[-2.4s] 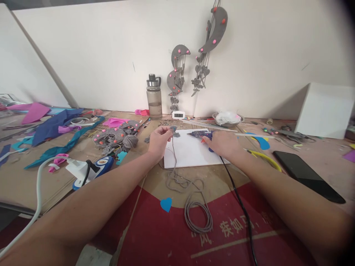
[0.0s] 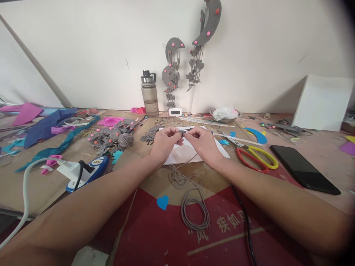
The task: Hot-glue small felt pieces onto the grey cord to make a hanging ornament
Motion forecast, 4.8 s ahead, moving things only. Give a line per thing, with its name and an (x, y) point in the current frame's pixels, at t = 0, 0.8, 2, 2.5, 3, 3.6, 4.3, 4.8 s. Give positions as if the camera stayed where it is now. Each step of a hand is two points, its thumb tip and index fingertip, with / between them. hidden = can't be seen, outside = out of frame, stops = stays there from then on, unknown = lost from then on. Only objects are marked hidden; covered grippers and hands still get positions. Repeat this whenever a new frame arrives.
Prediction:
small grey felt piece: (184, 133) (184, 134) (181, 135) (184, 136) (183, 139) (172, 132) (164, 126) (164, 124)
left hand: (182, 135)/(181, 135) (183, 136)/(182, 136) (180, 137)/(179, 138) (185, 137)/(184, 138) (183, 140)/(182, 142) (173, 131)/(171, 133) (165, 126)/(164, 128) (165, 125)/(163, 127)
right hand: (186, 135)/(188, 139) (186, 135)/(187, 132) (185, 138)/(185, 134) (189, 135)/(187, 138) (187, 137)/(186, 139) (184, 142)/(181, 145) (182, 148)/(182, 154) (186, 133)/(188, 138)

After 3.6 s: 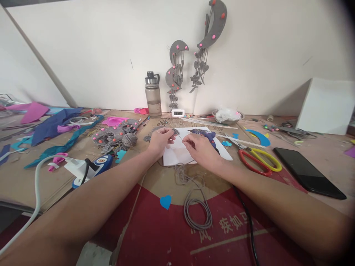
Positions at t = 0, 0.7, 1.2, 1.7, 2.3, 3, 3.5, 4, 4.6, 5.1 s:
blue hot glue gun: (205, 134) (205, 134) hidden hidden (198, 122) (193, 124) (193, 124) (193, 124) (201, 131) (192, 132)
small grey felt piece: (175, 132) (167, 127) (167, 125) (171, 126) (170, 128) (171, 129) (172, 129) (171, 128) (172, 127) (183, 133)
left hand: (176, 131)/(174, 134) (169, 127)/(167, 129) (168, 126)/(166, 128) (172, 126)/(169, 129) (169, 129)/(169, 130) (171, 129)/(171, 131) (173, 128)/(172, 131) (173, 128)/(172, 131) (174, 128)/(171, 129) (183, 136)/(181, 136)
right hand: (187, 142)/(184, 145) (185, 148)/(185, 155) (189, 134)/(191, 139) unknown

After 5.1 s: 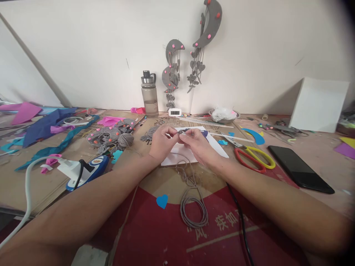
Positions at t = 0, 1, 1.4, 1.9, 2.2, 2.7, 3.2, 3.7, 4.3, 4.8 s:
small grey felt piece: (179, 133) (183, 131) (184, 132) (183, 133) (183, 133) (183, 133) (185, 135) (184, 139) stops
right hand: (181, 134)/(187, 133) (187, 135)/(185, 136) (188, 136)/(186, 137) (186, 137)/(186, 138) (186, 136)/(187, 137) (187, 136)/(185, 134) (188, 136)/(188, 138) (187, 137)/(187, 139) stops

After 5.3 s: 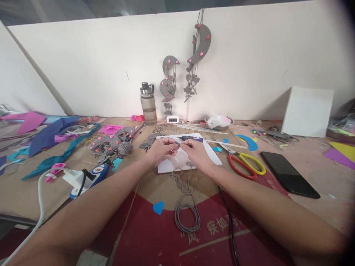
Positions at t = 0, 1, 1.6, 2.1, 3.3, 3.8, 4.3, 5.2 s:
scissors with red and yellow handles: (239, 157) (239, 157) (239, 157) (239, 157) (245, 163) (207, 149) (207, 151) (204, 152)
small grey felt piece: (179, 145) (174, 145) (170, 143) (172, 145) stops
left hand: (180, 146)/(177, 147) (174, 143)/(173, 146) (172, 142)/(170, 144) (172, 143)/(171, 142) (173, 144)/(174, 140) stops
right hand: (182, 145)/(180, 147) (181, 148)/(179, 152) (192, 134)/(189, 134) (214, 137)/(212, 140) (238, 168)/(224, 148) (214, 154)/(206, 143) (214, 156)/(204, 145) (209, 158)/(201, 146)

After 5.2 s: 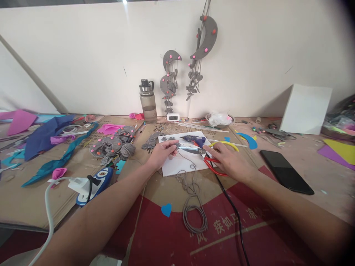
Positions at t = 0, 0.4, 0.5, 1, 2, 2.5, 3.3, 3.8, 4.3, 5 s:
scissors with red and yellow handles: (207, 153) (207, 153) (207, 153) (206, 153) (211, 162) (204, 175) stops
left hand: (177, 146)/(178, 141) (177, 145)/(178, 141) (177, 146)/(178, 141) (177, 145)/(178, 141) (171, 141)/(169, 139) (173, 143)/(169, 142) (171, 143)/(168, 142) stops
right hand: (213, 159)/(205, 147) (213, 159)/(204, 147) (213, 159)/(203, 147) (217, 159)/(203, 148) (215, 168)/(205, 157) (212, 153)/(210, 154) (202, 145)/(202, 140) (193, 149)/(190, 144) (192, 150)/(189, 147) (192, 150)/(189, 145)

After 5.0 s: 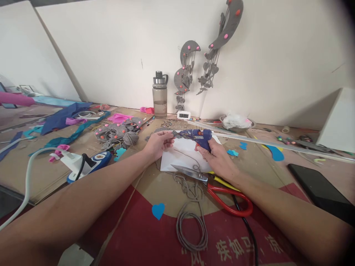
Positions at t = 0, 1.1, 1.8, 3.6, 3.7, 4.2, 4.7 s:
blue hot glue gun: (201, 137) (200, 138) (201, 138) (201, 138) (200, 138) (215, 131) (213, 136)
right hand: (199, 146)/(197, 141) (199, 147)/(196, 137) (199, 147)/(197, 138) (199, 147)/(196, 139) (200, 147)/(197, 138) (211, 136)/(210, 138) (209, 142)/(216, 146)

